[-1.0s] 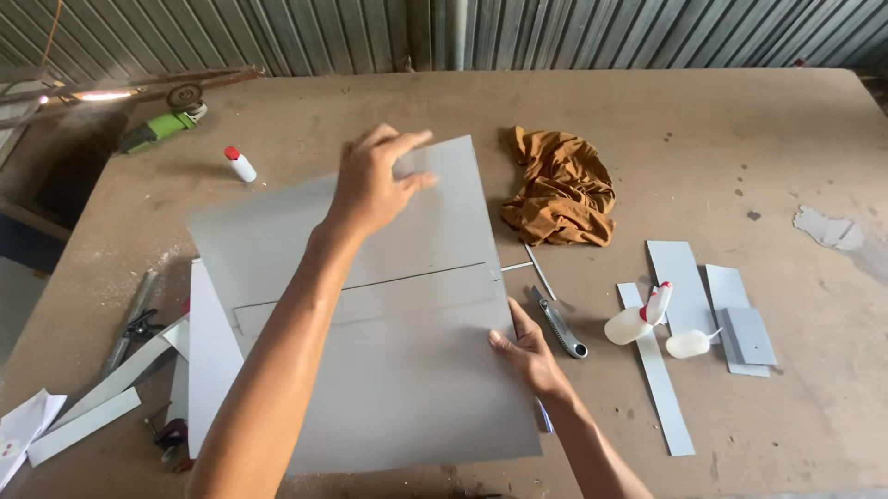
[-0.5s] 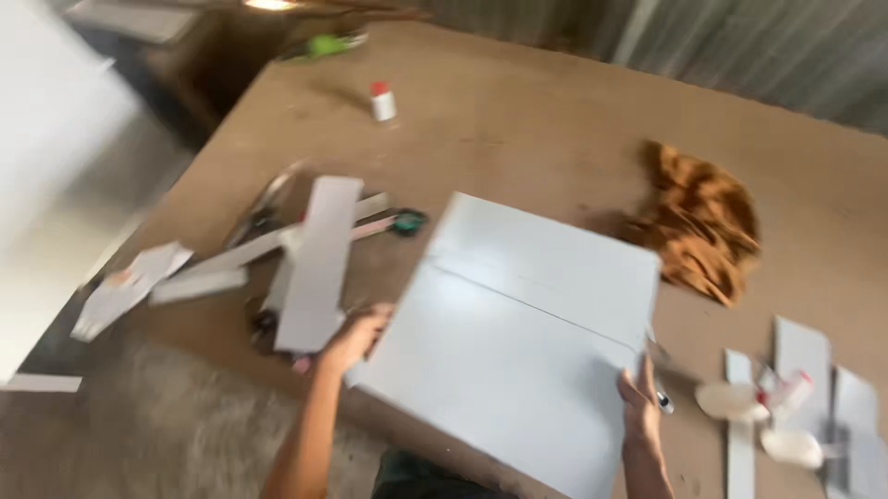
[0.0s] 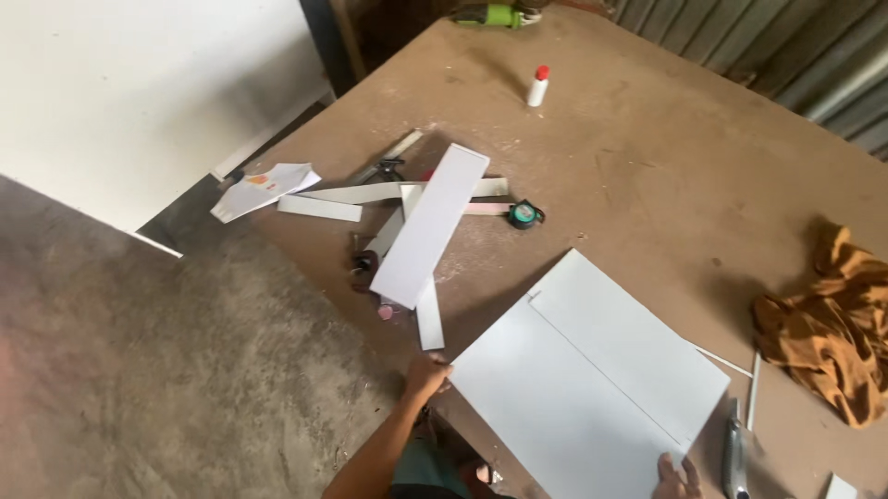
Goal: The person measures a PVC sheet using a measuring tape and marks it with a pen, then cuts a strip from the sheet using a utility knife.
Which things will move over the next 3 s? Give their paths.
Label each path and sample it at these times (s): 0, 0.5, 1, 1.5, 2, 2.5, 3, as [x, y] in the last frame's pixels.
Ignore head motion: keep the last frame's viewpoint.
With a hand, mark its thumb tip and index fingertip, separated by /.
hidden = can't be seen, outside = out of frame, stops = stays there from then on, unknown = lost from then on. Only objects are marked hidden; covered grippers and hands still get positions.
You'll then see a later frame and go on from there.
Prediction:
large light grey PVC sheet: [590, 381] [588, 364] [588, 364] [587, 364] [626, 365] [644, 375] [727, 275]
left hand: [453, 366]/[452, 372] [376, 421]/[359, 421] [318, 403]/[318, 408] [492, 347]/[480, 331] [525, 302]/[522, 280] [555, 296]/[573, 286] [611, 219]/[610, 235]
right hand: [660, 452]/[667, 451] [572, 438]/[605, 425] outside [619, 492]/outside outside/[737, 471] [760, 458]/[772, 446] [829, 347]/[842, 338]

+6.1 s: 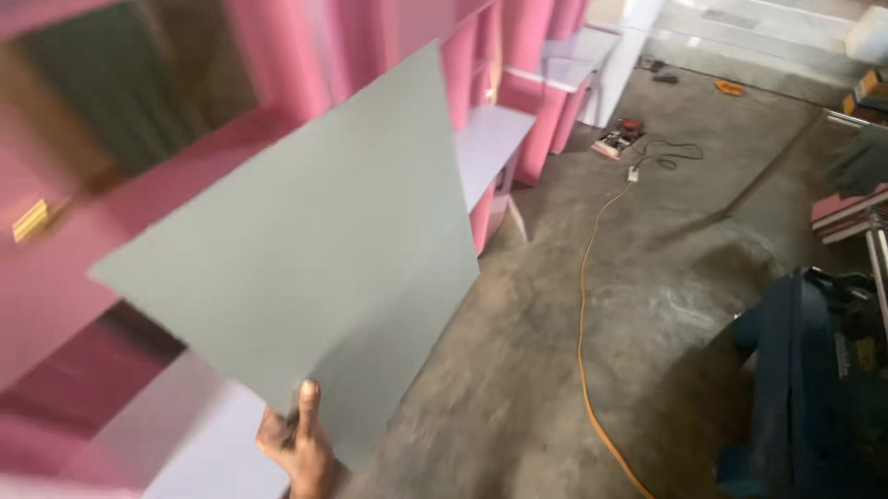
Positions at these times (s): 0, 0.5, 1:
large light grey PVC sheet: [326, 249] [495, 85] [625, 30]
left hand: [307, 383]/[297, 434] [503, 171]/[504, 177] [611, 89]/[611, 103]

